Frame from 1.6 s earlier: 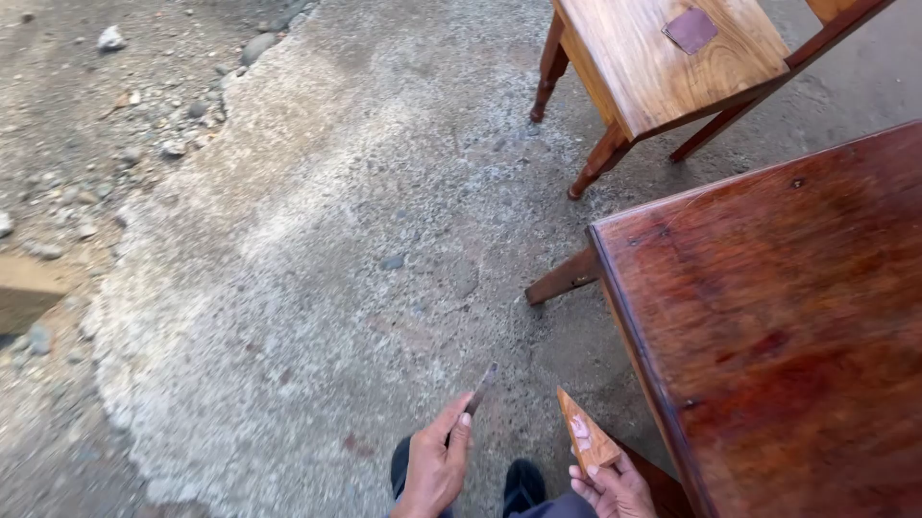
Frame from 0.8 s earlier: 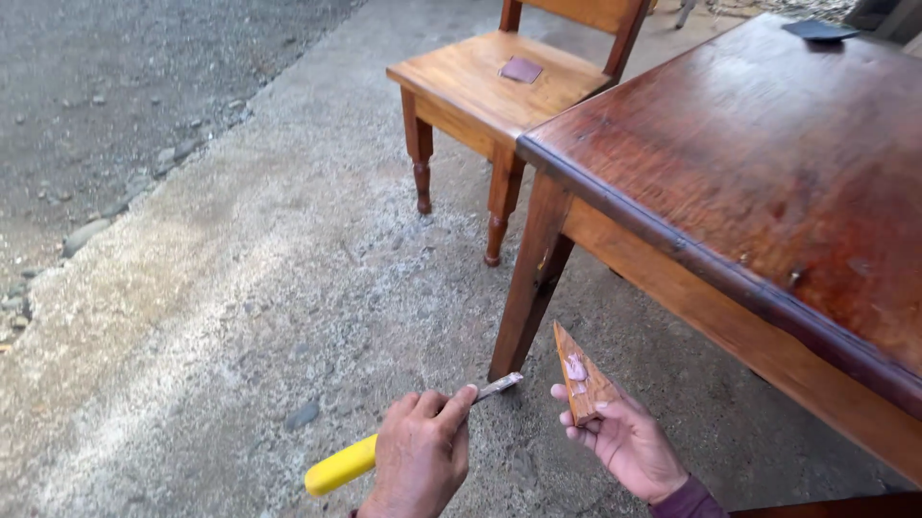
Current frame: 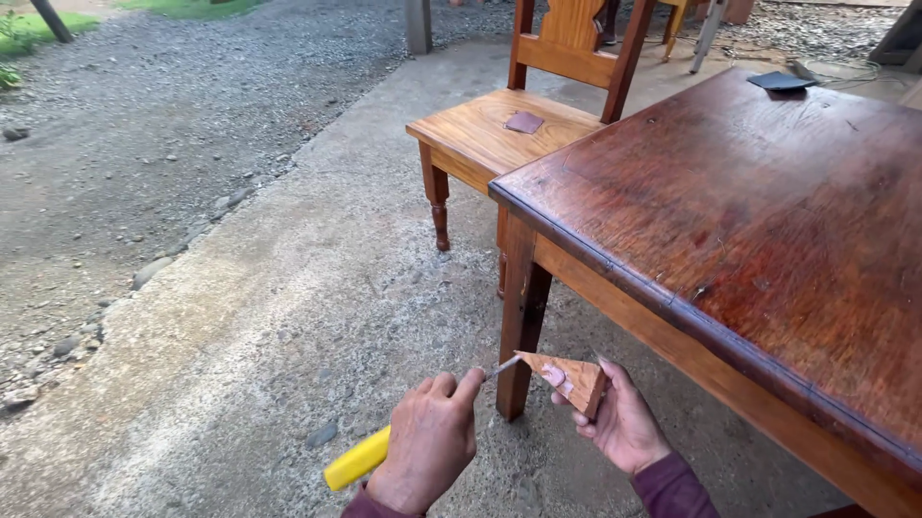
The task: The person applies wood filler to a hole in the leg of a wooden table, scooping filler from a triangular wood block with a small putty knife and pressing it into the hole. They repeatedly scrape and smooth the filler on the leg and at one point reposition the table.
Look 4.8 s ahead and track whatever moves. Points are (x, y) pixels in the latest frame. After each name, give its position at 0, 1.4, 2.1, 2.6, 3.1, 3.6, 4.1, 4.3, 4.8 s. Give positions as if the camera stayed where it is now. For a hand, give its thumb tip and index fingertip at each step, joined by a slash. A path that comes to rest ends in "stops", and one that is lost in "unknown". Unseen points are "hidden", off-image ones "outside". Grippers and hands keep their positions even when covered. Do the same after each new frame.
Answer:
yellow-handled putty knife: (415, 426) (461, 454) (467, 468) (463, 463) (464, 463) (476, 399) (492, 357) stops
triangular wood block: (568, 381) (567, 380) (557, 387) (553, 394) (555, 393) (613, 398) stops
left hand: (466, 408)/(477, 373) (505, 433)/(511, 389) (509, 451)/(518, 401) (508, 451)/(516, 408) (506, 448)/(520, 437) (478, 383)/(484, 361) (495, 357)/(495, 337) stops
right hand: (606, 357)/(567, 371) (598, 350)/(566, 346) (584, 353)/(554, 339) (573, 358)/(545, 349) (571, 356)/(546, 346) (637, 364)/(615, 358) stops

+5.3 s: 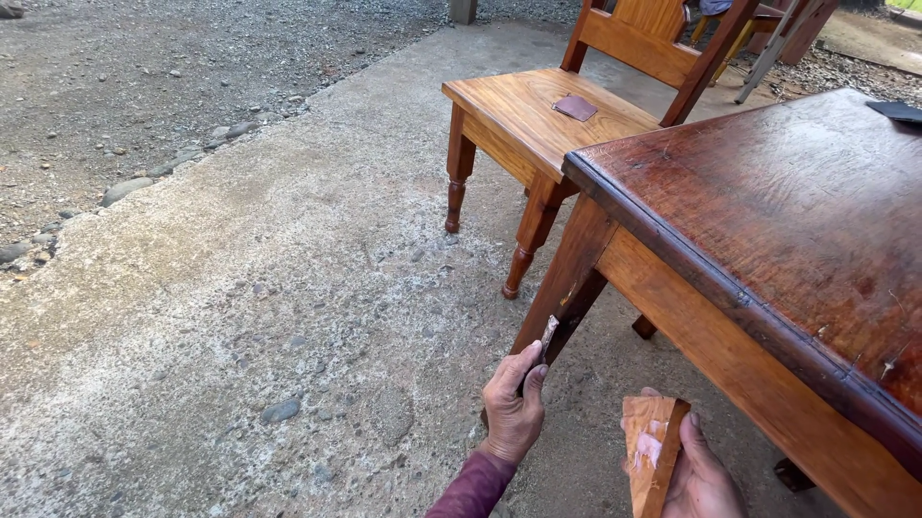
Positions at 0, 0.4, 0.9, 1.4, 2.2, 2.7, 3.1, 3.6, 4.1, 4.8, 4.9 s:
yellow-handled putty knife: (534, 363) (535, 358) (536, 353) (531, 361) (510, 400) (457, 475) (472, 486) (477, 492) (480, 431) (460, 295) (473, 292)
triangular wood block: (651, 449) (653, 450) (654, 449) (651, 445) (646, 446) (616, 433) (609, 438) (607, 437) (619, 424) (610, 420) (610, 420)
left hand: (543, 366)/(540, 343) (543, 365)/(538, 341) (546, 367)/(541, 343) (535, 380)/(532, 353) (528, 389)/(534, 366) (510, 476)/(534, 430) (539, 490)/(548, 444) (541, 499)/(551, 461) (508, 415)/(519, 389) (516, 330)/(512, 324) (524, 337)/(513, 339)
right hand: (692, 412)/(652, 401) (696, 412)/(655, 400) (698, 411)/(653, 398) (692, 406)/(653, 395) (688, 409)/(646, 396) (657, 393)/(619, 373) (648, 396)/(610, 379) (641, 395)/(606, 380) (659, 391)/(624, 381) stops

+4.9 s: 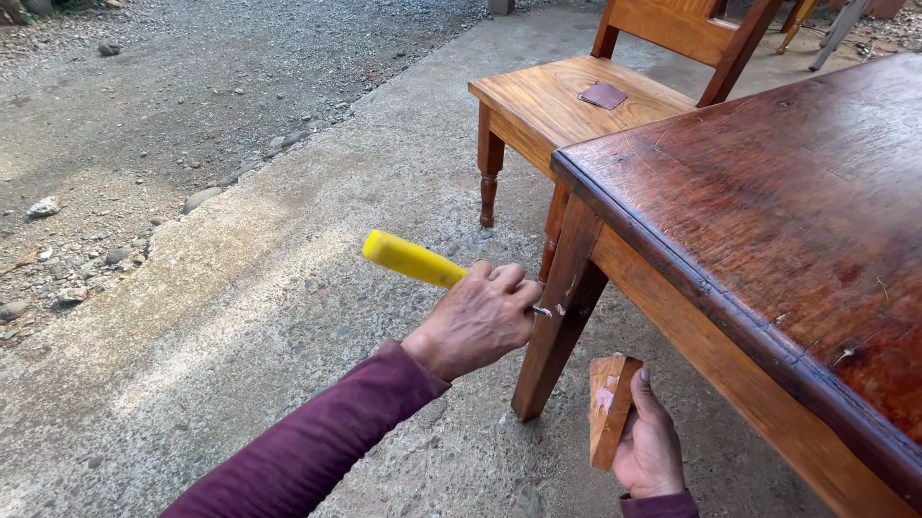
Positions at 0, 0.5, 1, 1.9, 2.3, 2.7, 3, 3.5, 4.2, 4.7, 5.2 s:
yellow-handled putty knife: (460, 279) (485, 274) (492, 265) (518, 219) (436, 316) (475, 358) (483, 357) (481, 366) (477, 367) (480, 369) (470, 372)
left hand: (507, 321)/(498, 322) (534, 326)/(527, 320) (536, 318)/(528, 317) (549, 274)/(541, 273) (480, 317)/(493, 310) (496, 349)/(506, 324) (502, 347)/(515, 321) (505, 351)/(517, 326) (501, 354)/(514, 323) (507, 355)/(516, 327) (498, 359)/(506, 330)

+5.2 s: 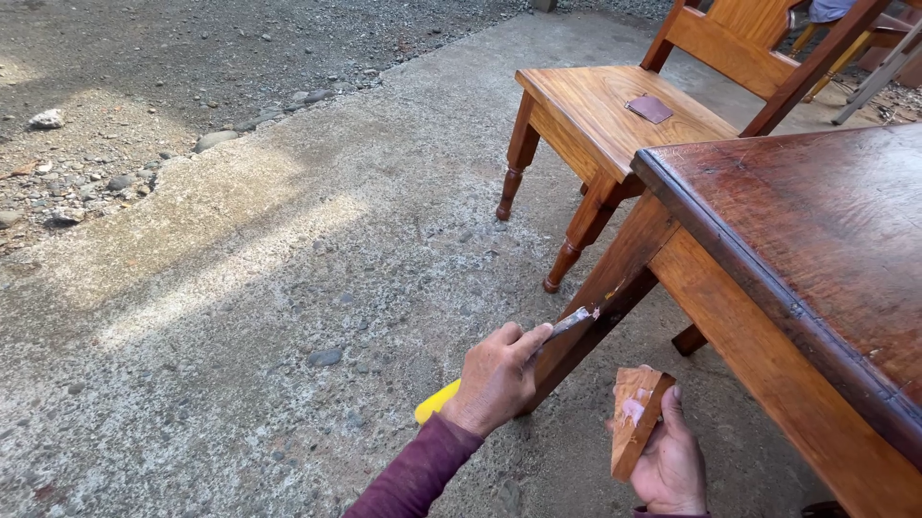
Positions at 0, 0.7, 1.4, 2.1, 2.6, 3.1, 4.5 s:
yellow-handled putty knife: (503, 364) (499, 324) (520, 286) (566, 229) (543, 230) (554, 247) (463, 367)
left hand: (533, 355)/(547, 328) (561, 343)/(561, 334) (578, 326)/(576, 321) (596, 295)/(586, 296) (582, 285)/(577, 288) (585, 305)/(580, 305) (507, 362)/(527, 355)
right hand: (681, 393)/(649, 383) (675, 389)/(643, 377) (674, 388)/(639, 376) (675, 389)/(639, 375) (676, 390)/(641, 376) (673, 389)/(640, 377) (662, 389)/(624, 365)

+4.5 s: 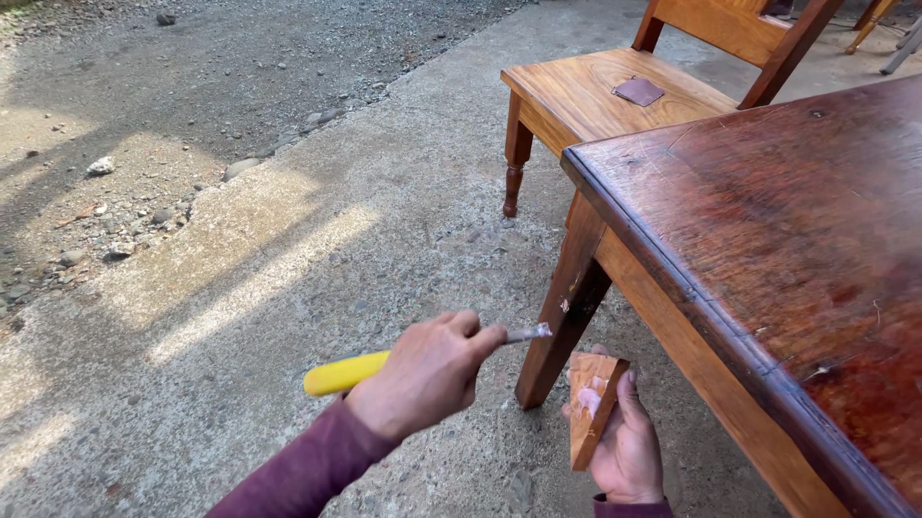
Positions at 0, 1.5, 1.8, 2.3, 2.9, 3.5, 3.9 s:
yellow-handled putty knife: (426, 358) (459, 463) (460, 401) (487, 334) (492, 331) (498, 326) (508, 332)
triangular wood block: (594, 403) (594, 425) (626, 430) (643, 427) stops
left hand: (468, 352)/(488, 345) (495, 485)/(526, 447) (488, 400)/(512, 378) (511, 329)/(524, 294) (519, 323)/(527, 287) (525, 319)/(531, 281) (526, 332)/(534, 296)
right hand: (631, 373)/(600, 351) (626, 397)/(613, 370) (668, 405)/(647, 381) (682, 403)/(662, 386) (681, 399)/(658, 384) stops

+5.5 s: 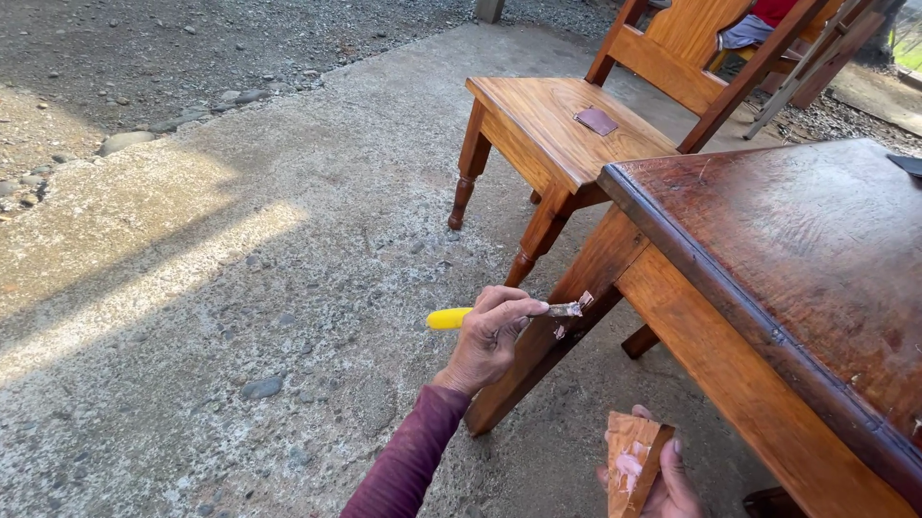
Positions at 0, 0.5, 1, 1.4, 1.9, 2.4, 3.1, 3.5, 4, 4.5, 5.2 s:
yellow-handled putty knife: (504, 315) (518, 321) (500, 335) (518, 329) (497, 353) (484, 362) (480, 368) (482, 365) (482, 357) (475, 292) (484, 260)
left hand: (523, 324)/(543, 310) (522, 327)/(550, 317) (509, 340)/(540, 320) (527, 331)/(553, 315) (521, 350)/(547, 331) (544, 343)/(556, 303) (540, 351)/(551, 323) (537, 349)/(557, 318) (517, 338)/(544, 317) (537, 305)/(550, 300) (525, 293)/(553, 295)

